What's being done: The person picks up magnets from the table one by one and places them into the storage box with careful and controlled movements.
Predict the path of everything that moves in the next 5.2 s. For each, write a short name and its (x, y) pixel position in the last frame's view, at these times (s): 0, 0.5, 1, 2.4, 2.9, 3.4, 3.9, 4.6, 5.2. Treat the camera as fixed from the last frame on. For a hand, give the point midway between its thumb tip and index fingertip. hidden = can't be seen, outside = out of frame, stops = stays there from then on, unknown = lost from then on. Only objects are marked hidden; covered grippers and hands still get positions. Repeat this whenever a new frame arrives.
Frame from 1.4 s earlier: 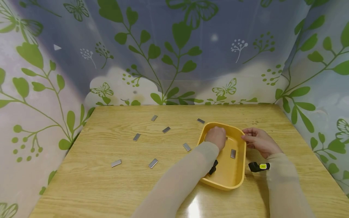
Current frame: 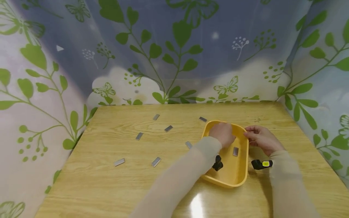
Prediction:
gray rectangular magnet: (189, 145) (189, 145) (189, 145) (189, 144) (189, 149) (189, 152) stops
left hand: (229, 135) (214, 123) (188, 131) (190, 143) (189, 147) (189, 150) stops

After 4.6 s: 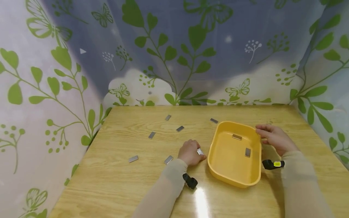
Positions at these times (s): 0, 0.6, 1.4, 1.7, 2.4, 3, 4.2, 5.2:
gray rectangular magnet: (200, 152) (200, 152) hidden hidden hidden hidden (202, 141) (230, 135)
left hand: (201, 150) (202, 151) (202, 151) (199, 149) (199, 150) (200, 150) (204, 140) (229, 136)

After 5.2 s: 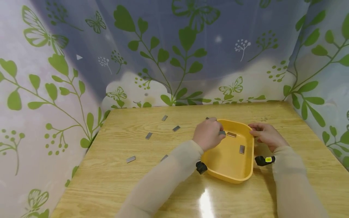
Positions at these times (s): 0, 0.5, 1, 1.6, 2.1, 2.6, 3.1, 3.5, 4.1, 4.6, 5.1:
gray rectangular magnet: (222, 133) (231, 133) (235, 136) hidden hidden hidden hidden hidden hidden hidden hidden
gray rectangular magnet: (242, 150) (242, 150) (242, 150) (242, 150) (242, 150) (242, 150) (242, 150) (236, 144) (236, 143) (235, 140) (235, 138)
left hand: (221, 134) (231, 134) (234, 138) (233, 140) (235, 138) (231, 139) (230, 139) (228, 140) (229, 140) stops

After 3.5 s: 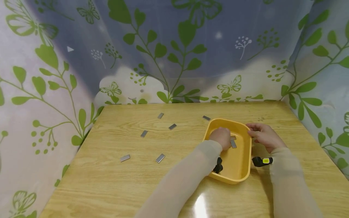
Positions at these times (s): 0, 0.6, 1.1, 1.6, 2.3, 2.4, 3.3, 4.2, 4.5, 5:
yellow plastic storage box: (227, 151) (227, 151) (227, 151) (227, 151) (227, 151) (227, 151) (227, 151) (226, 151) (224, 152) (214, 154)
gray rectangular magnet: (233, 137) (233, 137) hidden hidden hidden hidden (226, 155) stops
gray rectangular magnet: (233, 144) (233, 143) (232, 141) (233, 139) hidden hidden (227, 162) stops
left hand: (225, 140) (226, 139) (227, 141) (228, 140) (231, 140) (233, 140) (205, 154) (200, 153) (195, 151) (181, 141)
right hand: (242, 126) (242, 127) (242, 126) (242, 126) (243, 125) (243, 124) (245, 119) (240, 124) (241, 128) (241, 146)

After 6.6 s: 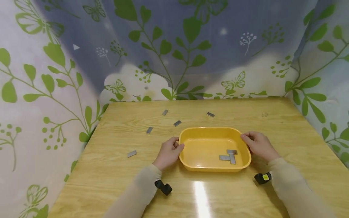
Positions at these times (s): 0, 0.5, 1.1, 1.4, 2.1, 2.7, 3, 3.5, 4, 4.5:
left hand: (183, 140) (184, 137) (183, 138) (182, 139) (181, 138) (167, 141) (165, 147) (168, 152) stops

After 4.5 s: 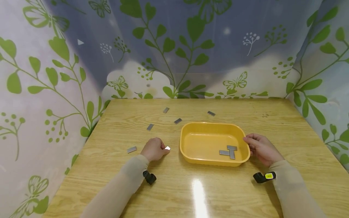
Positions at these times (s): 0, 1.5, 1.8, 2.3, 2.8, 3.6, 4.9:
gray rectangular magnet: (167, 148) (169, 146) (170, 147) (167, 148) (167, 149) (169, 145) (206, 123)
left hand: (167, 149) (169, 146) (170, 147) (171, 146) (171, 147) (172, 144) (206, 124)

